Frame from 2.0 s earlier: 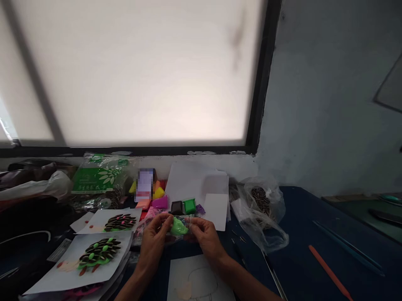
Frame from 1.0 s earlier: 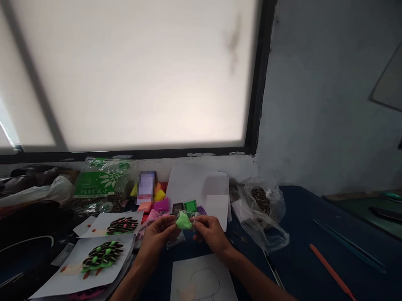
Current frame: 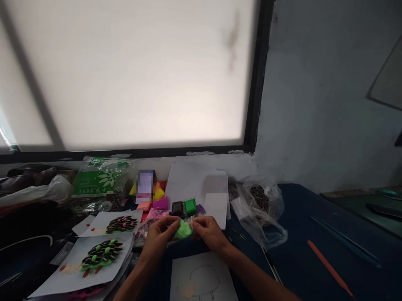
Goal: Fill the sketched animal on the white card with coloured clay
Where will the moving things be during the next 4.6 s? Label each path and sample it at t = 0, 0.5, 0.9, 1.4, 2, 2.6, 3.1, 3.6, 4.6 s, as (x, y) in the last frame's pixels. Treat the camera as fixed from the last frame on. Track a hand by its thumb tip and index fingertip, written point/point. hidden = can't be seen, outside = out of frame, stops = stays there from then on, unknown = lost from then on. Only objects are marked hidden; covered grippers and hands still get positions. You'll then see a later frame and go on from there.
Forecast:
light green clay lump: (183, 229) (184, 226) (184, 232) (184, 225) (186, 223) (189, 219) (188, 224) (186, 229) (189, 225)
right hand: (187, 222)/(185, 232) (187, 222)/(189, 229) (184, 227)/(182, 231) (187, 222)/(186, 226) (189, 224)/(191, 225) (193, 217)/(194, 220) (192, 223)/(186, 217) (187, 221)/(188, 223) (190, 217)/(190, 221)

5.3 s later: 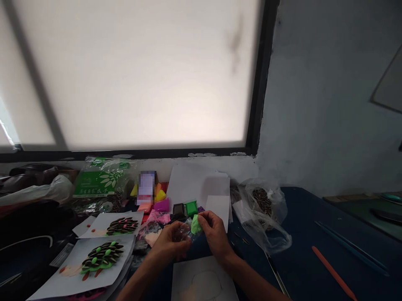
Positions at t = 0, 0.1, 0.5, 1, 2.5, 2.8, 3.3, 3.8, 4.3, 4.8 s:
light green clay lump: (195, 224) (196, 224) (196, 222) (202, 219) (201, 263) (196, 262) (194, 258) (200, 245) (205, 245) (204, 250)
small clear plastic clay wrapper: (185, 232) (184, 231) (185, 231) (176, 233) (171, 244) stops
left hand: (194, 242)/(190, 231) (192, 241)/(189, 231) (189, 224)/(185, 231) (173, 225)/(174, 221) (201, 254)/(203, 247) (197, 255)/(197, 249) (195, 251)/(193, 247) (201, 235)/(201, 229) (207, 240)/(205, 234) (206, 239)/(202, 233)
right hand: (197, 213)/(197, 218) (196, 214)/(195, 216) (194, 217)/(196, 220) (198, 212)/(200, 215) (198, 248)/(197, 257) (199, 253)/(189, 244) (193, 254)/(186, 249) (202, 250)/(196, 237) (207, 237)/(205, 236) (205, 243)/(200, 244)

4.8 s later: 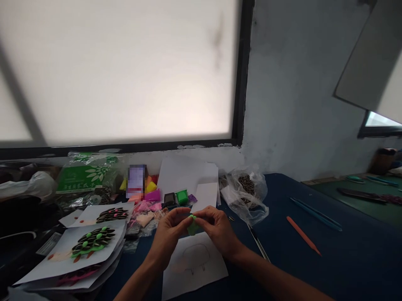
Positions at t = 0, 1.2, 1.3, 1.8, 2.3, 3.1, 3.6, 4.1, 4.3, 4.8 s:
light green clay lump: (193, 224) (191, 221) (190, 219) (189, 224) (190, 229) (183, 250) (182, 256) (183, 259) (183, 261) (185, 243)
left hand: (195, 214)/(192, 212) (201, 224)/(199, 223) (201, 221)/(199, 225) (201, 227)/(198, 226) (201, 232)/(196, 221) (185, 243)/(185, 231) (189, 246)/(188, 244) (191, 247)/(186, 249) (192, 248)/(187, 249) (192, 228)/(189, 226)
right hand: (194, 218)/(190, 220) (193, 215)/(192, 221) (194, 215)/(190, 217) (189, 220)/(189, 225) (188, 221)/(189, 231) (185, 244)/(184, 248) (187, 241)/(184, 249) (185, 247)/(184, 252) (184, 249)/(185, 255) (187, 236)/(190, 242)

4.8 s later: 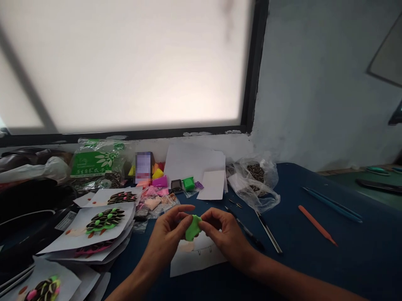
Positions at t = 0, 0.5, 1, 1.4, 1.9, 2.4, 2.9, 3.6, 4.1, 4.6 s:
light green clay lump: (193, 227) (197, 223) (198, 218) (195, 218) (199, 218) (198, 216) (201, 218) (204, 224) (203, 224) (200, 224)
left hand: (199, 213)/(197, 211) (202, 206)/(202, 214) (207, 217)/(203, 212) (206, 217)/(201, 218) (208, 220)/(203, 217) (205, 217)/(202, 214) (207, 219)/(202, 218) (212, 228)/(203, 232) (210, 229)/(205, 231) (205, 221)/(201, 225)
right hand: (195, 221)/(197, 227) (199, 215)/(201, 225) (203, 212)/(205, 224) (202, 218)/(192, 215) (204, 212)/(199, 217) (203, 212)/(196, 213) (201, 214)/(198, 220) (201, 216)/(197, 224) (199, 217)/(193, 220) (199, 215)/(198, 222)

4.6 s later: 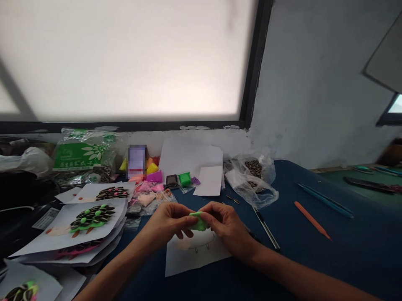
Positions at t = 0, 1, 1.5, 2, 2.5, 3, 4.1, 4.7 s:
left hand: (204, 217)/(199, 222) (205, 218)/(199, 220) (206, 224)/(197, 225) (206, 219)/(199, 222) (204, 212)/(200, 217) (204, 211)/(201, 214) (203, 209)/(200, 215) (205, 223)/(201, 215)
right hand: (198, 211)/(196, 219) (195, 218)/(195, 225) (198, 218)/(188, 218) (198, 213)/(196, 222) (198, 211)/(197, 220) (200, 212)/(191, 209) (200, 209)/(199, 215) (198, 210)/(202, 222)

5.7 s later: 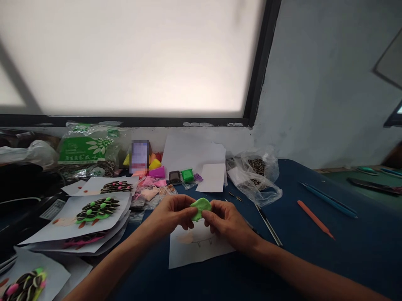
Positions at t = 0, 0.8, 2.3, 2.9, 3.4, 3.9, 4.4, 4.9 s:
light green clay lump: (200, 208) (199, 216) (204, 218) (213, 215) (206, 211) (203, 219) (202, 219) (201, 210)
left hand: (204, 207)/(200, 208) (207, 216)/(202, 207) (212, 214)/(204, 221) (216, 209)/(214, 230) (204, 205)/(205, 217) (205, 207)/(200, 222) (204, 201)/(199, 224) (206, 204)/(198, 213)
right hand: (197, 212)/(204, 220) (200, 209)/(200, 213) (204, 207)/(205, 216) (204, 205)/(206, 218) (206, 197)/(206, 211) (202, 207)/(200, 219) (203, 208)/(199, 218) (206, 200)/(205, 214)

